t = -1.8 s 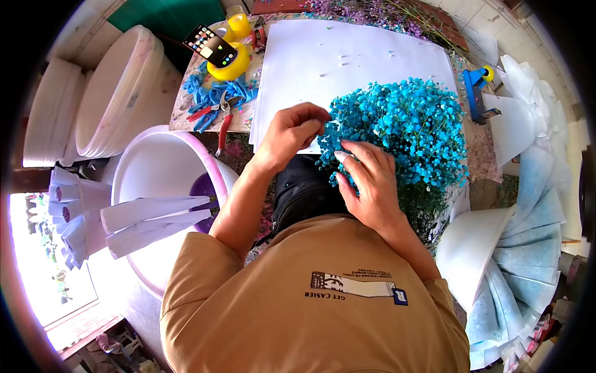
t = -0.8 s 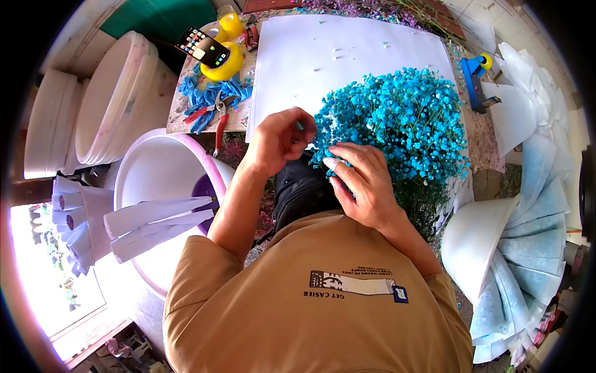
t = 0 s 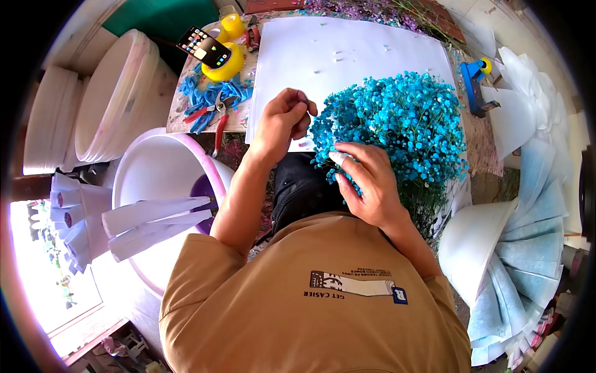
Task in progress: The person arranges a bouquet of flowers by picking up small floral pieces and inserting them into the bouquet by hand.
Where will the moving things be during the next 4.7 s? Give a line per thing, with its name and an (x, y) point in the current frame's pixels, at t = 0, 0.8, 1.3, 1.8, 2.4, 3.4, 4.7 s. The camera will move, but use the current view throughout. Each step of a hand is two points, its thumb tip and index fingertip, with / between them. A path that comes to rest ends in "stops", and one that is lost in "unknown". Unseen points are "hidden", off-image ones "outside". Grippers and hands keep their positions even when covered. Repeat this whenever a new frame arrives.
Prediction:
left hand: (308, 105)/(311, 104) (335, 110)/(331, 105) (318, 102)/(329, 110) (324, 107)/(332, 112) (341, 138)/(343, 127) (328, 132)/(328, 127) (348, 100)/(349, 97)
right hand: (345, 176)/(339, 157) (355, 125)/(357, 120) (379, 147)/(381, 139) (370, 145)/(368, 137) (366, 145)/(363, 137) (364, 144)/(360, 136) (360, 145)/(357, 137)

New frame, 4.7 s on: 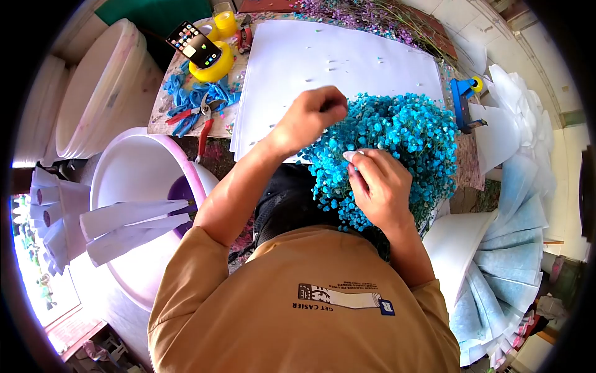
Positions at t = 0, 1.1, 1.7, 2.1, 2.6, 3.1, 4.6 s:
blue baby's breath bouquet: (384, 154) (417, 201) (410, 201) stops
left hand: (345, 117)/(345, 113) (369, 219)/(387, 191) (382, 190)/(384, 183) (399, 197)/(407, 189) (399, 192)/(408, 188) (393, 194)/(401, 187) (394, 210)/(394, 202)
right hand: (354, 165)/(353, 158) (447, 217)/(451, 198) (444, 213)/(449, 195) (445, 212)/(449, 194) (445, 213)/(448, 195) (444, 215)/(447, 197) (444, 220)/(445, 202)

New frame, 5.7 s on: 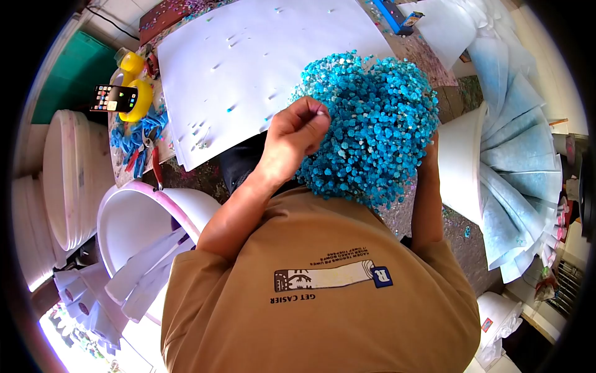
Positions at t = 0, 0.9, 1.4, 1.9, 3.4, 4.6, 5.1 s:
left hand: (325, 127)/(329, 117) (338, 157)/(342, 156) (337, 158)/(342, 150) (340, 156)/(333, 151) (362, 128)/(362, 119) (348, 136)/(347, 128) (348, 123)/(346, 113)

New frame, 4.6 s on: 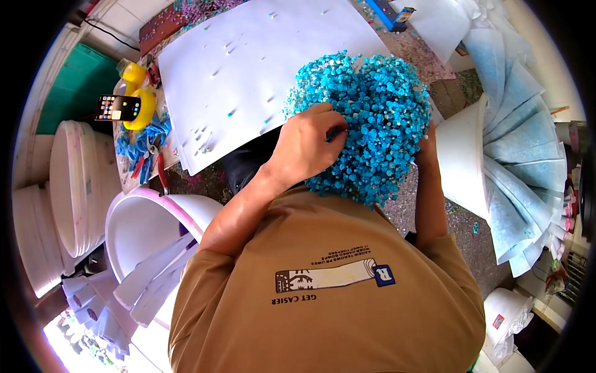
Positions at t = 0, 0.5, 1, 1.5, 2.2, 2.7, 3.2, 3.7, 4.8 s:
left hand: (342, 133)/(342, 125) (341, 120)/(340, 110) (343, 101)/(349, 111) (322, 90)/(331, 96) (309, 72)/(322, 88) (346, 103)/(343, 100) (325, 125)/(331, 126) (335, 125)/(336, 114) (332, 126)/(335, 114)

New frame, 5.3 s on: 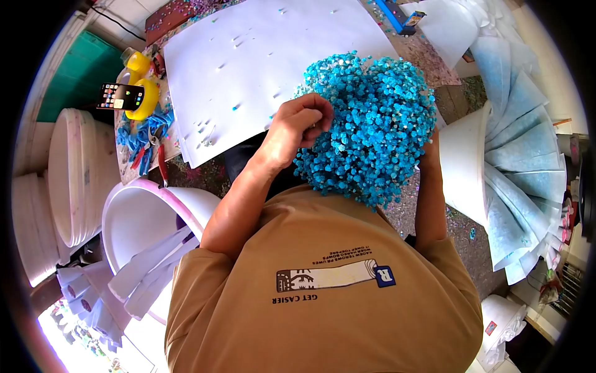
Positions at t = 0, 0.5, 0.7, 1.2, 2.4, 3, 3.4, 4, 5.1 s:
left hand: (321, 111)/(329, 111) (335, 127)/(333, 121) (334, 128)/(333, 118) (307, 137)/(305, 132) (295, 146)/(303, 143) (335, 159)/(332, 150) (334, 154)/(333, 151) (377, 156)/(378, 146) (376, 144)/(374, 142)

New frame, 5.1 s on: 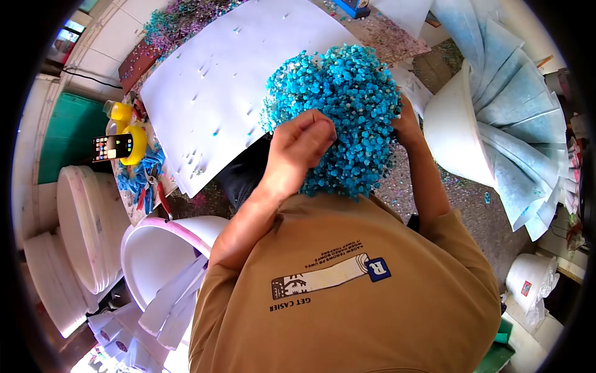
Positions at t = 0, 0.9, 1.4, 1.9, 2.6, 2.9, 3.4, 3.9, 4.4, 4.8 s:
left hand: (336, 134)/(334, 133) (352, 108)/(348, 105) (339, 104)/(337, 95) (338, 77)/(337, 86) (333, 91)/(333, 87) (328, 91)/(338, 92) (342, 93)/(341, 95) (349, 98)/(349, 89) (360, 113)/(355, 110) (355, 109)/(351, 106)

